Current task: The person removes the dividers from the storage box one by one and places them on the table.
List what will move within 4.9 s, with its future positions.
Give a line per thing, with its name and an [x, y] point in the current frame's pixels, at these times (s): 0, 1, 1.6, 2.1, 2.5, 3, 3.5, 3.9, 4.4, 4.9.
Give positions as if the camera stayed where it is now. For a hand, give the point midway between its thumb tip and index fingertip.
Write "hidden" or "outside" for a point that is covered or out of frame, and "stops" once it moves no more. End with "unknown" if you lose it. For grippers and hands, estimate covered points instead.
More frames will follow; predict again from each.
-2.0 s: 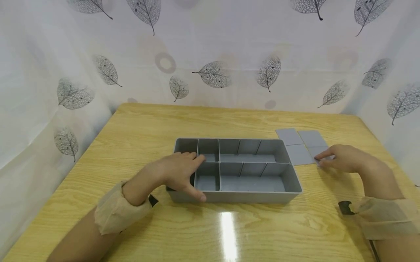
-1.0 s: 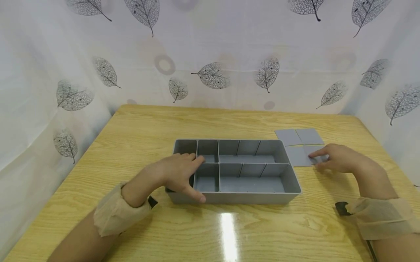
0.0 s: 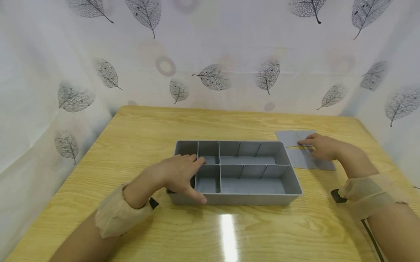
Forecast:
gray plastic divider: [219, 152] [219, 152] [219, 152] [219, 154] [219, 153] [218, 150] [232, 151] [249, 153] [316, 142] [326, 165]
right hand: [305, 147] [304, 148] [244, 144] [219, 158] [222, 161] [221, 149] unknown

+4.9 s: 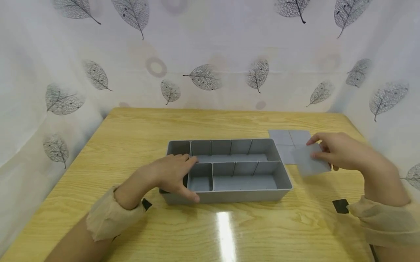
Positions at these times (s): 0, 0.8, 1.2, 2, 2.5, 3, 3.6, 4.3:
gray plastic divider: [312, 159] [299, 180] [298, 178] [294, 176] stops
right hand: [309, 151] [304, 171] [298, 173] [295, 159] [263, 150] [214, 172] [210, 188] [214, 186]

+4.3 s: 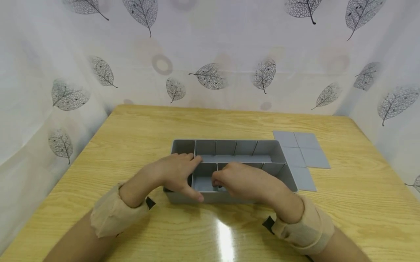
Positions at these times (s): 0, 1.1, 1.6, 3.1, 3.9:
gray plastic divider: [217, 177] [217, 176] [219, 169] [241, 147] [332, 169]
right hand: [219, 187] [223, 184] [225, 175] [247, 158] [342, 163]

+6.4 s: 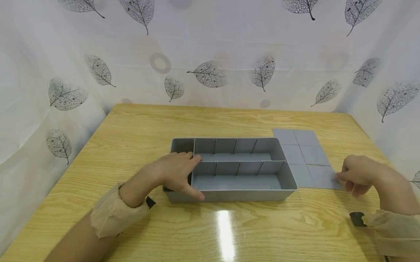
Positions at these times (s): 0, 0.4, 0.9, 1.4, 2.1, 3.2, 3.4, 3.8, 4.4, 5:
gray plastic divider: [194, 148] [194, 148] [194, 148] [194, 148] [193, 153] [192, 152] [192, 151] [191, 151] [190, 146] [200, 117]
left hand: [201, 179] [202, 178] [189, 152] [171, 147] [174, 154] [177, 155] stops
right hand: [340, 180] [327, 163] [267, 148] [217, 153] [196, 155] [196, 156] [195, 153] [194, 150] [193, 143] [207, 115]

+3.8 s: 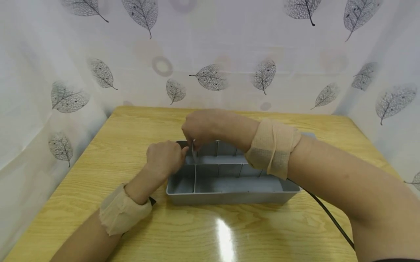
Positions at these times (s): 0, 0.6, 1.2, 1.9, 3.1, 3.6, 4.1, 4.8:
gray plastic divider: [194, 151] [193, 146] [204, 118] [304, 108] [340, 147] [337, 149] [333, 150] [333, 150]
right hand: [196, 151] [195, 144] [209, 116] [313, 110] [353, 144] unknown

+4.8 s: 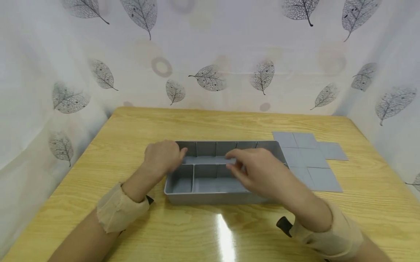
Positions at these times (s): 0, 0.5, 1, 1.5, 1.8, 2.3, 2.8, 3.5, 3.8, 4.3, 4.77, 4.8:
left hand: [178, 157] [178, 156] [178, 157] [177, 156] [178, 156] [181, 153] [187, 149] [187, 150] [187, 151] [186, 147] stops
right hand: [227, 164] [188, 188] [188, 190] [187, 190] [187, 191] [188, 193] [186, 196] [186, 190] [185, 185] [186, 184] [189, 182] [188, 182]

